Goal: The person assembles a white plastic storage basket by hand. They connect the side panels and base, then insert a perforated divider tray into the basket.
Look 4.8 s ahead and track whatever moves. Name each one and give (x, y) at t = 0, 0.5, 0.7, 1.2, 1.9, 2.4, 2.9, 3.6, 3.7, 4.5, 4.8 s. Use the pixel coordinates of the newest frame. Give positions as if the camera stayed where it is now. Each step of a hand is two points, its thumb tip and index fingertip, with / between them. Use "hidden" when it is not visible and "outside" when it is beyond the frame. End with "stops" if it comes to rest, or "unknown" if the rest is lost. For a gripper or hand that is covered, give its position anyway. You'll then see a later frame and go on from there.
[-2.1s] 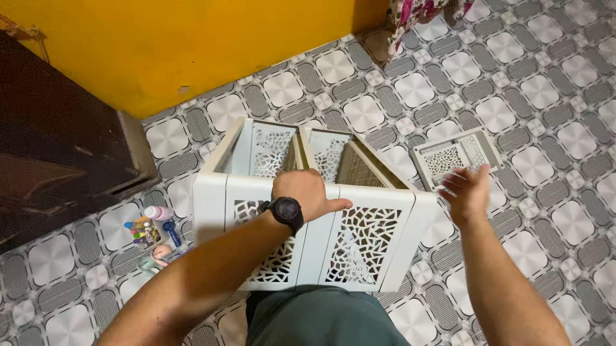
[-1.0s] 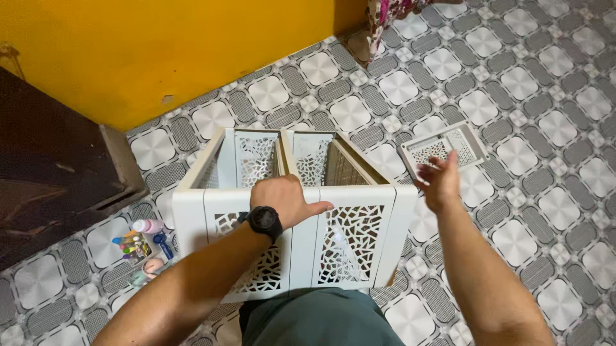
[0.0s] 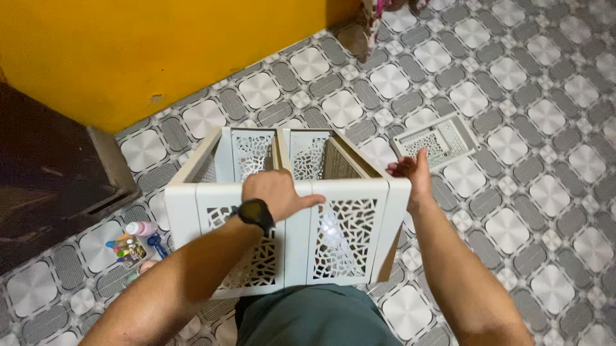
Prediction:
white plastic lattice storage rack: (287, 207) (266, 207) (270, 197) (319, 149) (325, 164) (310, 161) (306, 166) (313, 164) (312, 164) (351, 165) (345, 162)
left hand: (322, 201)/(280, 197) (260, 165)/(230, 165) (246, 157)/(231, 145) (249, 126)/(223, 97) (337, 168)/(311, 116) (417, 81)/(367, 73) (512, 84)/(475, 1) (499, 98)/(458, 42) (507, 78)/(461, 26) (297, 172)/(279, 138) (302, 131)/(282, 123)
right hand: (426, 149)/(401, 161) (352, 212)/(360, 201) (339, 216)/(358, 185) (375, 178)/(392, 133) (422, 178)/(414, 182) (363, 193)/(339, 200) (364, 193)/(343, 201) (364, 197)/(345, 201) (364, 194)/(347, 203) (389, 197)/(366, 195) (388, 192)/(359, 193)

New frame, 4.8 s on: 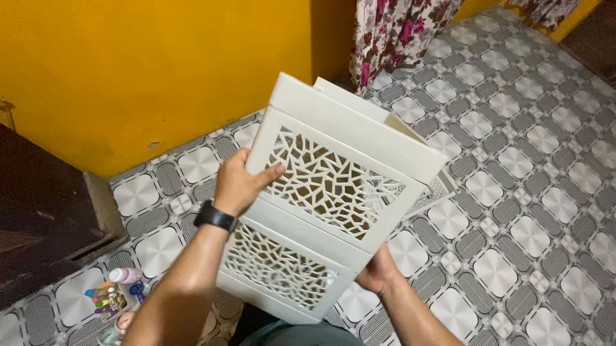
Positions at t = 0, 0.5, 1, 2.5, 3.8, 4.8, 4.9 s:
white plastic lattice storage rack: (322, 197) (267, 248) (265, 252) (294, 215) (273, 220) (283, 223) (282, 222)
left hand: (283, 169)/(265, 163) (289, 203)/(273, 191) (309, 237)/(283, 217) (233, 183)/(237, 198) (348, 150)/(336, 143) (365, 149)/(338, 149) (358, 152)/(334, 149)
right hand: (364, 225)/(337, 227) (341, 282)/(334, 291) (364, 173)/(346, 177) (350, 215)/(350, 209) (329, 228)/(324, 242) (342, 232)/(333, 247) (368, 237)/(363, 231)

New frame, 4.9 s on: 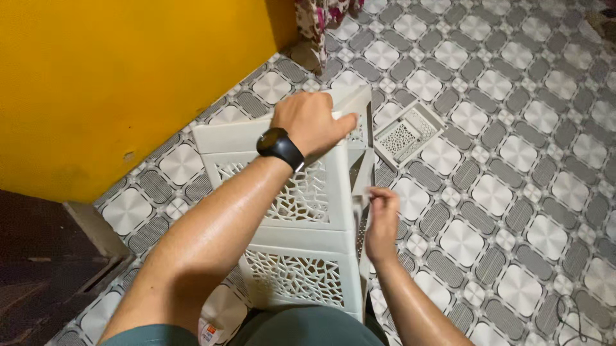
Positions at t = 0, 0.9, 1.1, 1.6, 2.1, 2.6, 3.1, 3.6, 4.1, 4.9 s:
white plastic lattice storage rack: (291, 207) (287, 206) (280, 200) (300, 171) (333, 141) (344, 199) (330, 168) (325, 167) (345, 189) (339, 182)
left hand: (351, 116)/(324, 119) (349, 114)/(324, 118) (344, 111)/(324, 115) (323, 149)/(303, 147) (272, 143)/(243, 76) (281, 121)/(278, 94) (287, 181)/(292, 159) (296, 237)/(287, 191) (238, 106)/(240, 118) (174, 118)/(208, 123)
right hand: (380, 199)/(373, 194) (359, 189)/(337, 205) (344, 195)/(338, 193) (365, 165)/(348, 171) (349, 186)/(364, 169) (344, 230)/(363, 212) (362, 187)/(374, 169) (365, 204)/(365, 192) (360, 236)/(368, 216) (362, 226)/(371, 209)

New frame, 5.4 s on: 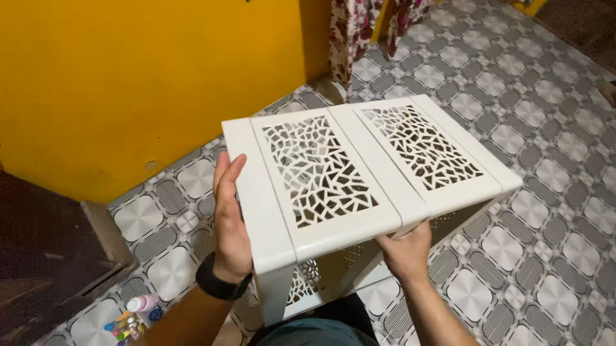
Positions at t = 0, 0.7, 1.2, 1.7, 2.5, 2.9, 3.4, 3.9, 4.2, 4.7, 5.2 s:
white plastic lattice storage rack: (361, 187) (370, 195) (341, 184) (310, 184) (319, 237) (321, 250) (321, 237) (323, 239) (321, 241) (313, 238) (327, 235)
left hand: (233, 204)/(238, 154) (291, 194)/(291, 171) (255, 215)/(269, 176) (219, 163)/(229, 157) (257, 248)/(258, 223) (263, 194)/(261, 192) (276, 181)/(282, 207) (276, 184)/(286, 208) (269, 211)/(271, 217) (253, 195)/(261, 217) (240, 190)/(252, 190)
right hand: (371, 224)/(390, 205) (376, 217)/(392, 202) (479, 238)/(465, 237) (421, 242)/(380, 241) (360, 197)/(362, 189) (332, 232)/(348, 226) (336, 237)/(360, 236) (340, 238)/(356, 232) (350, 242)/(359, 214) (343, 240)/(360, 236) (355, 235)/(372, 231)

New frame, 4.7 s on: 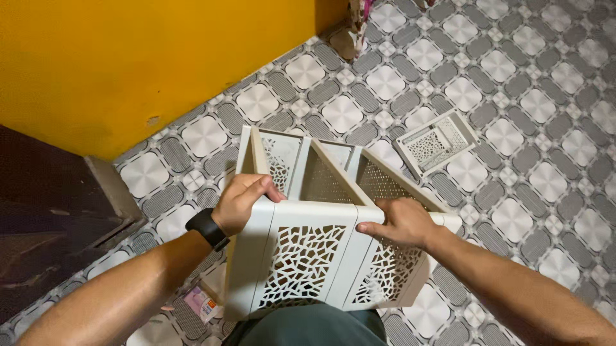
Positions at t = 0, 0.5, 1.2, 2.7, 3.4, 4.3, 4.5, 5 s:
white plastic lattice storage rack: (329, 226) (344, 222) (341, 228) (366, 168) (338, 146) (347, 171) (344, 177) (343, 187)
left hand: (266, 180)/(274, 203) (252, 174)/(265, 171) (293, 195)/(288, 198) (304, 175)/(298, 170) (345, 156)/(328, 148) (348, 112)/(329, 108) (344, 115)/(323, 111) (362, 130)/(343, 122)
right hand: (361, 229)/(378, 222) (374, 224)/(391, 217) (371, 211)/(375, 189) (344, 256)/(365, 198) (368, 236)/(399, 191) (380, 226)/(408, 187) (411, 184)/(429, 156) (391, 82)/(386, 87)

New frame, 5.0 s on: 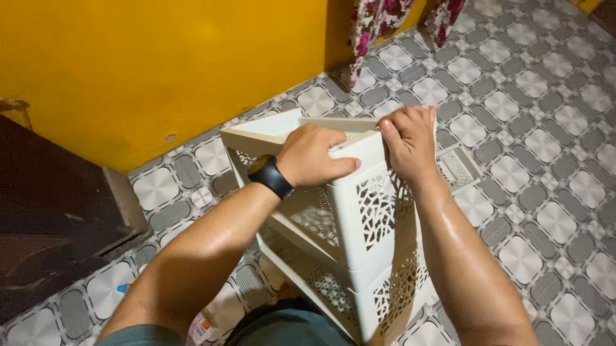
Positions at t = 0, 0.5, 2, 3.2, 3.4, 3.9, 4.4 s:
white plastic lattice storage rack: (337, 216) (335, 221) (314, 237) (313, 229) (318, 223) (316, 216) (322, 210)
left hand: (355, 165)/(339, 156) (352, 150)/(336, 155) (331, 216)/(323, 204) (366, 269)/(337, 249) (380, 282)/(349, 257) (385, 291)/(357, 271) (383, 299)/(352, 270)
right hand: (384, 124)/(380, 127) (368, 156)/(372, 114) (403, 209)/(425, 181) (433, 254)/(400, 241) (484, 248)/(422, 241) (486, 253)/(429, 229) (526, 247)/(467, 228)

